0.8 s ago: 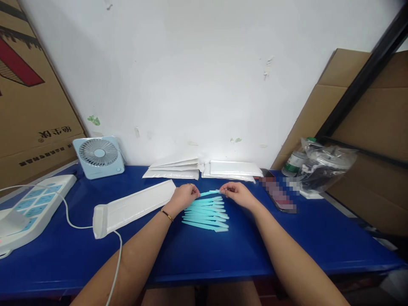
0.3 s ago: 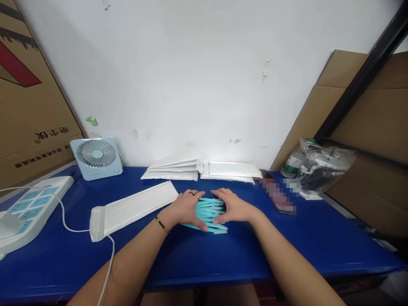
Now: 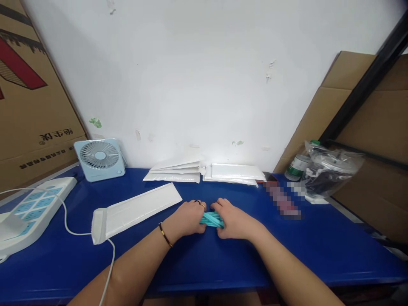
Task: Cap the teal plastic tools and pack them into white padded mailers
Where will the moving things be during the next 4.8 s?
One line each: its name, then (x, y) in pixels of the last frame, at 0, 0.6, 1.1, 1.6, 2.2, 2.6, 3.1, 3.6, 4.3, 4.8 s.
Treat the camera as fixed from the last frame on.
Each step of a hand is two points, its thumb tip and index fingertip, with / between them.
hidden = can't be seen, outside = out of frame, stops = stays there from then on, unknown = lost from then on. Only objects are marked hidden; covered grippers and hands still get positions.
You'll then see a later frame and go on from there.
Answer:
bunch of teal plastic tools: (211, 219) (210, 192) (209, 203) (216, 195) (232, 184) (230, 185) (218, 194) (219, 186) (211, 191) (224, 194)
white padded mailer: (136, 212) (136, 212) (136, 212) (135, 212) (175, 187) (175, 194) (177, 197) (177, 200) (169, 212) (168, 212)
left hand: (204, 227)/(204, 215) (206, 198)/(204, 175) (207, 174)/(220, 178) (174, 205)/(168, 180) (168, 168)/(145, 153) (168, 221)/(192, 191) (189, 206)/(199, 192) (196, 204)/(205, 184) (221, 197)/(211, 203) (211, 232)/(212, 207)
right hand: (220, 232)/(213, 215) (215, 205)/(213, 201) (200, 210)/(201, 205) (206, 200)/(210, 202) (222, 186)/(222, 188) (223, 193)/(223, 194) (225, 199)/(222, 198) (231, 178)/(230, 180) (217, 187)/(206, 177) (220, 181)/(224, 192)

